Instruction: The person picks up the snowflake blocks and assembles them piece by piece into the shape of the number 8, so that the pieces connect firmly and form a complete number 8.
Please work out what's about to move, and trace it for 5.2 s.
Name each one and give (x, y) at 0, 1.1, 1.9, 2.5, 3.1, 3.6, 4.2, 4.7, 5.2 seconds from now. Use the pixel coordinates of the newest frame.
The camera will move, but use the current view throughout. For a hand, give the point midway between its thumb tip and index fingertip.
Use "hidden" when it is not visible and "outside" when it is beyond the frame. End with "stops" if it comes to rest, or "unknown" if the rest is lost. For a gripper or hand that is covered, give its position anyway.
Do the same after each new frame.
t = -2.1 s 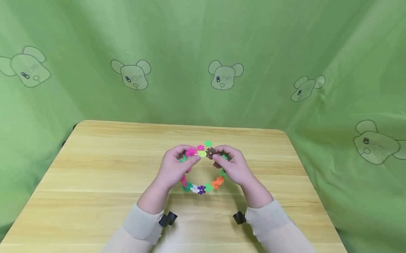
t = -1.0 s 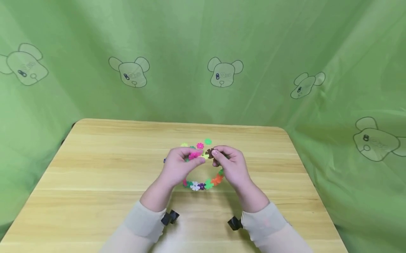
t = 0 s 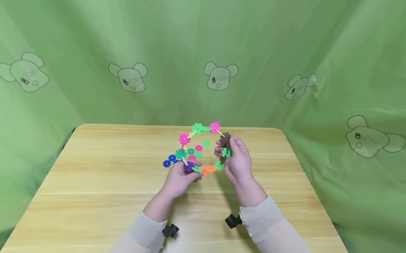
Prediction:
multicolored snowflake block ring assembly: (204, 149) (194, 140) (191, 139) (192, 137) (195, 137) (198, 138) (177, 149) (172, 151) (171, 152)
light green snowflake block: (206, 143) hidden (205, 161) (205, 160) (205, 161) (211, 160) (198, 153) (196, 158) (195, 158)
left hand: (211, 168) (201, 158) (202, 156) (202, 156) (205, 157) (201, 152) (206, 160) (202, 162) (203, 163)
right hand: (239, 137) (222, 154) (214, 160) (215, 160) (217, 161) (222, 158) (220, 153) (211, 153) (213, 159)

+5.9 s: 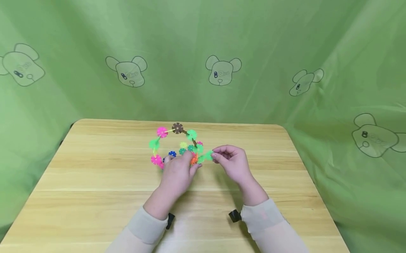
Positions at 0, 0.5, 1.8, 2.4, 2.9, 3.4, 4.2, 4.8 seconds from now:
multicolored snowflake block ring assembly: (176, 149) (178, 150) (163, 155) (163, 154) (164, 156) (166, 157) (170, 160) (162, 156)
light green snowflake block: (209, 155) (209, 157) (196, 154) (197, 154) (197, 154) (198, 153) (199, 156) (192, 152)
pink snowflake block: (200, 144) (200, 144) (200, 144) (200, 145) (205, 154) (210, 153) (206, 155) (199, 148)
left hand: (207, 163) (209, 165) (200, 156) (202, 156) (202, 155) (203, 156) (203, 158) (196, 153)
right hand: (222, 153) (222, 156) (215, 142) (210, 144) (216, 152) (221, 153) (218, 155) (210, 149)

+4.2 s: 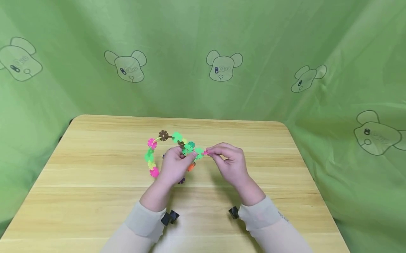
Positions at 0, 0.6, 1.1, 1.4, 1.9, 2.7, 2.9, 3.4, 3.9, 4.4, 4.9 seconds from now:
multicolored snowflake block ring assembly: (170, 157) (162, 153) (161, 153) (162, 152) (159, 160) (162, 164) (162, 164) (164, 166) (187, 160) (197, 174) (191, 183)
light green snowflake block: (199, 153) (192, 149) hidden hidden hidden hidden hidden hidden (204, 146) (203, 157) (192, 159)
pink snowflake block: (206, 153) (200, 145) (197, 145) (199, 146) (200, 147) (202, 151) (202, 151) (202, 150) (212, 142) (206, 150) (195, 150)
pink snowflake block: hidden hidden hidden hidden (201, 155) (212, 146) (210, 147) (208, 147) (218, 139) (208, 142) (194, 142)
left hand: (204, 155) (196, 150) (198, 147) (199, 148) (201, 150) (207, 151) (207, 151) (206, 151) (208, 158) (211, 142) (203, 144)
right hand: (218, 152) (210, 146) (202, 153) (202, 153) (214, 155) (225, 145) (223, 146) (221, 146) (230, 136) (223, 138) (213, 141)

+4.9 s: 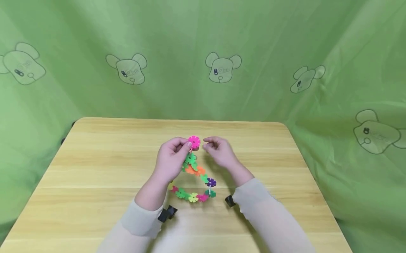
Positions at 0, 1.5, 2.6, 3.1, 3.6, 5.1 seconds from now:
multicolored snowflake block ring assembly: (191, 183) (190, 180) (189, 191) (189, 195) (186, 182) (189, 182)
light green snowflake block: (192, 159) (190, 160) (190, 165) (191, 167) (182, 157) (188, 163)
pink snowflake block: (193, 149) hidden hidden hidden (180, 149) (190, 150)
pink snowflake block: (194, 142) (192, 144) (196, 149) (196, 151) (180, 140) (189, 143)
teal snowflake block: hidden (201, 157) (206, 146) (205, 148) (187, 134) (197, 142)
left hand: (203, 144) (201, 145) (206, 148) (206, 149) (190, 138) (202, 143)
right hand: (213, 141) (212, 154) (219, 146) (216, 147) (205, 151) (223, 144)

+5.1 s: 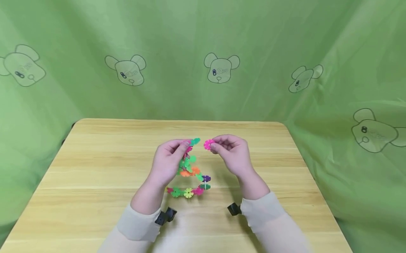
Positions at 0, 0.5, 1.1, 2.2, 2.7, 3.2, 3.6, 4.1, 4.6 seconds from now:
multicolored snowflake block ring assembly: (188, 182) (189, 184) (191, 189) (197, 185) (189, 187) (191, 187) (190, 192) stops
light green snowflake block: (187, 162) (189, 166) (187, 165) (188, 166) (181, 170) (186, 172) (186, 177) (178, 174) (178, 174)
pink snowflake block: (188, 150) (192, 154) (189, 151) (182, 152) (181, 157) (185, 161) (187, 162) (174, 161) hidden
teal snowflake block: (195, 142) (199, 145) (194, 143) (184, 142) hidden hidden hidden hidden hidden
pink snowflake block: (209, 145) (210, 142) (201, 138) (189, 137) (188, 143) (195, 145) (196, 147) (181, 143) (176, 141)
light green snowflake block: hidden hidden hidden hidden (208, 153) (207, 146) (203, 148) (190, 141) (186, 140)
left hand: (200, 143) (205, 147) (201, 144) (192, 138) (197, 144) (203, 145) (205, 149) (191, 144) (194, 141)
right hand: (221, 144) (223, 141) (217, 141) (205, 163) (218, 151) (218, 147) (216, 148) (209, 146) (194, 153)

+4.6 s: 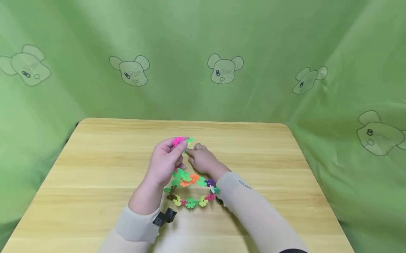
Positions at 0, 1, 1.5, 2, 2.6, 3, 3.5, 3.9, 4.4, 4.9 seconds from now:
multicolored snowflake block ring assembly: (192, 191) (193, 185) (192, 184) (193, 184) (192, 178) (187, 181) (188, 180) (190, 183) (193, 184) (199, 191)
light green snowflake block: (181, 174) (185, 171) (186, 172) (187, 172) (185, 171) (177, 172) (178, 173) (181, 177) (184, 177) (187, 181)
pink snowflake block: hidden hidden hidden hidden hidden (169, 170) (170, 170) (172, 173) (176, 171) (178, 174)
pink snowflake block: (179, 142) (182, 143) (186, 145) (188, 146) (177, 151) (164, 149) (163, 150) (166, 154) (169, 151) hidden
light green snowflake block: (189, 141) (194, 141) (198, 144) (199, 145) (187, 147) hidden hidden hidden hidden hidden
teal snowflake block: hidden (211, 140) (209, 141) (208, 144) (197, 145) (184, 142) (185, 143) (189, 149) (191, 145) (191, 145)
yellow snowflake block: hidden hidden hidden hidden hidden hidden (196, 149) (205, 161) (208, 140) (201, 146)
left hand: (197, 142) (202, 143) (206, 145) (206, 149) (205, 145) (193, 143) (192, 144) (195, 148) (198, 146) (199, 146)
right hand: (196, 153) (220, 141) (221, 140) (219, 144) (212, 139) (202, 144) (207, 152) (215, 159) (220, 143) (214, 147)

